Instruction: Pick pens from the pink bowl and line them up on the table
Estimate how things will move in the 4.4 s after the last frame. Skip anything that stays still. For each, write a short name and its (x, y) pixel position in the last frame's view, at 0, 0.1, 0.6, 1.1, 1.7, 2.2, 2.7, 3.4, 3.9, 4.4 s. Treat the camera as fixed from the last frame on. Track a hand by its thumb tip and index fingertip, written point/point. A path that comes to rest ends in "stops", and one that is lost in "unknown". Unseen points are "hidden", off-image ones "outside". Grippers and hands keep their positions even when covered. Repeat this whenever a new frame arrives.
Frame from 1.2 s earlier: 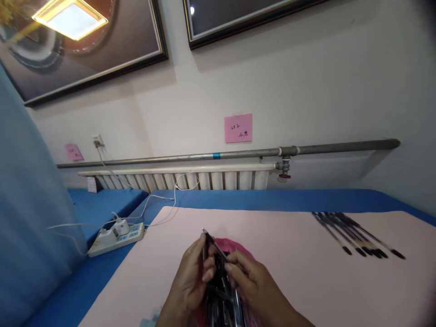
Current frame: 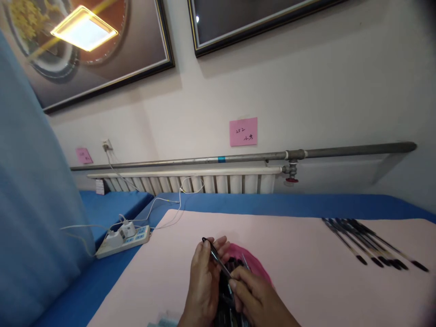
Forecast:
black capped pen: (219, 261) (221, 260) (324, 247) (333, 241) (341, 238) stops
left hand: (208, 238)/(214, 238) (209, 238)/(216, 238) (215, 242)/(216, 239) (218, 248)/(217, 243) (215, 248)/(214, 243) (205, 267)/(200, 257) outside outside unknown
right hand: (229, 278)/(235, 294) (232, 274)/(236, 290) (339, 260)/(340, 270) (359, 264)/(349, 267) (364, 258)/(362, 266) (381, 298)/(385, 312) (393, 326)/outside outside/(386, 325) outside (346, 311)/outside

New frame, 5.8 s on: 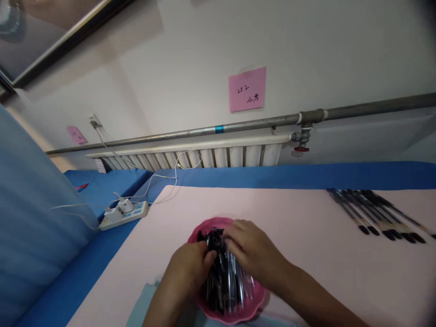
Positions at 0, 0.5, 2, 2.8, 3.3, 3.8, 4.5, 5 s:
clear-barrel pen: hidden hidden (226, 232) (224, 233) (187, 229) (180, 223) (193, 226) (198, 226)
left hand: (210, 254)/(212, 260) (193, 246)/(199, 242) (219, 242)/(222, 241) (220, 242)/(222, 243) (189, 215)/(192, 213) (188, 216)/(188, 219) (197, 230)/(195, 229) (196, 231)/(198, 235)
right hand: (229, 240)/(226, 245) (215, 264)/(214, 256) (244, 207)/(247, 214) (238, 215)/(237, 221) (232, 226)/(229, 230) (224, 250)/(215, 255) (227, 250)/(218, 257) (227, 251)/(219, 257)

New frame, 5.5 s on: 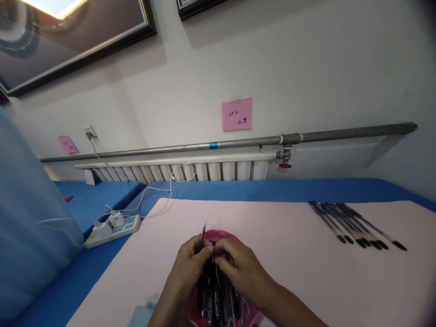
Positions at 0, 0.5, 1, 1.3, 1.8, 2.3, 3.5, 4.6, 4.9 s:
clear-barrel pen: (202, 240) (183, 234) (202, 243) (214, 249) (221, 256) (218, 253) (173, 229) stops
left hand: (214, 245)/(210, 250) (185, 226)/(191, 232) (207, 237)/(210, 249) (219, 248)/(222, 261) (223, 258)/(229, 263) (217, 235)/(222, 248) (176, 225)/(173, 221) (178, 227)/(172, 225) (177, 226)/(172, 226)
right hand: (220, 256)/(214, 256) (212, 267)/(204, 272) (229, 233)/(224, 233) (230, 236)/(226, 238) (229, 237)/(229, 231) (225, 238)/(227, 233) (227, 257)/(222, 264) (215, 268)/(202, 267) (200, 250)/(197, 255)

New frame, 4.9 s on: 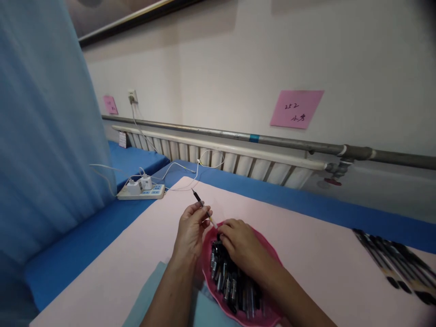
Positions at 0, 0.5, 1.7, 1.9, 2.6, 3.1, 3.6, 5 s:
clear-barrel pen: (204, 209) (205, 209) (221, 216) (221, 215) (221, 216) (220, 217) (221, 216) (203, 210)
left hand: (211, 206)/(203, 204) (210, 206)/(204, 204) (230, 214)/(224, 214) (232, 216)/(226, 218) (231, 216)/(226, 217) (229, 217)/(226, 218) (230, 218)/(226, 217) (207, 202)/(210, 203)
right hand: (225, 236)/(220, 239) (219, 232)/(218, 237) (237, 232)/(234, 233) (237, 233)/(234, 234) (236, 234)/(232, 234) (235, 234)/(233, 241) (233, 234)/(234, 245) (269, 262)/(269, 278)

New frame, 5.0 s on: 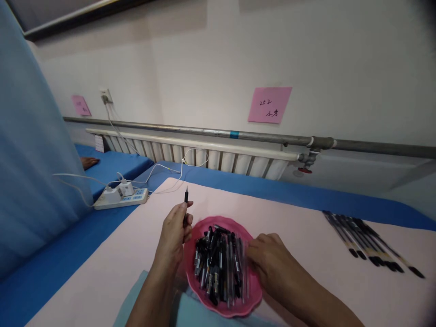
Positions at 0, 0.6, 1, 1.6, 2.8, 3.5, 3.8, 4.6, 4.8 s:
clear-barrel pen: (185, 211) (191, 214) (192, 215) (224, 232) (232, 248) (236, 241) stops
left hand: (187, 202)/(193, 203) (194, 203)/(199, 205) (195, 204)/(200, 206) (227, 225)/(228, 238) (238, 239)/(236, 251) (241, 231)/(238, 245) (242, 230)/(240, 244) stops
right hand: (251, 252)/(250, 268) (235, 242)/(232, 248) (229, 241)/(230, 250) (246, 223)/(247, 226) (250, 238)/(252, 231) (250, 222)/(246, 225) stops

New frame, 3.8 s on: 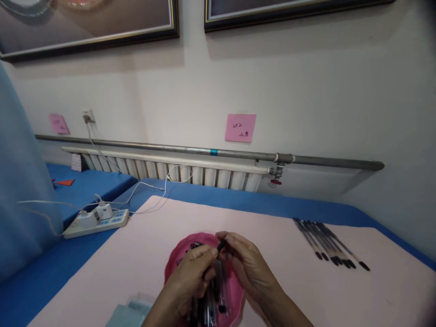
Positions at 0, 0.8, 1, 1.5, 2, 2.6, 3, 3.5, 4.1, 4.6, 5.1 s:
clear-barrel pen: (215, 254) (212, 252) (212, 253) (212, 254) (196, 242) (194, 243) (183, 236) (187, 238) (188, 238) (185, 237) (178, 247)
left hand: (218, 244)/(218, 258) (216, 243)/(221, 255) (215, 244)/(220, 256) (215, 245)/(220, 258) (199, 239)/(202, 252) (197, 239)/(196, 254) (187, 233)/(188, 247) (191, 234)/(190, 250) (192, 236)/(191, 252) (188, 234)/(188, 248) (183, 250)/(183, 257)
right hand: (225, 234)/(221, 235) (225, 234)/(220, 233) (225, 234)/(221, 236) (223, 237)/(221, 239) (225, 253)/(219, 260) (227, 257)/(217, 263) (232, 252)/(224, 254) (225, 275)/(212, 252) (226, 275)/(212, 254) (227, 268)/(217, 263) (228, 249)/(219, 245)

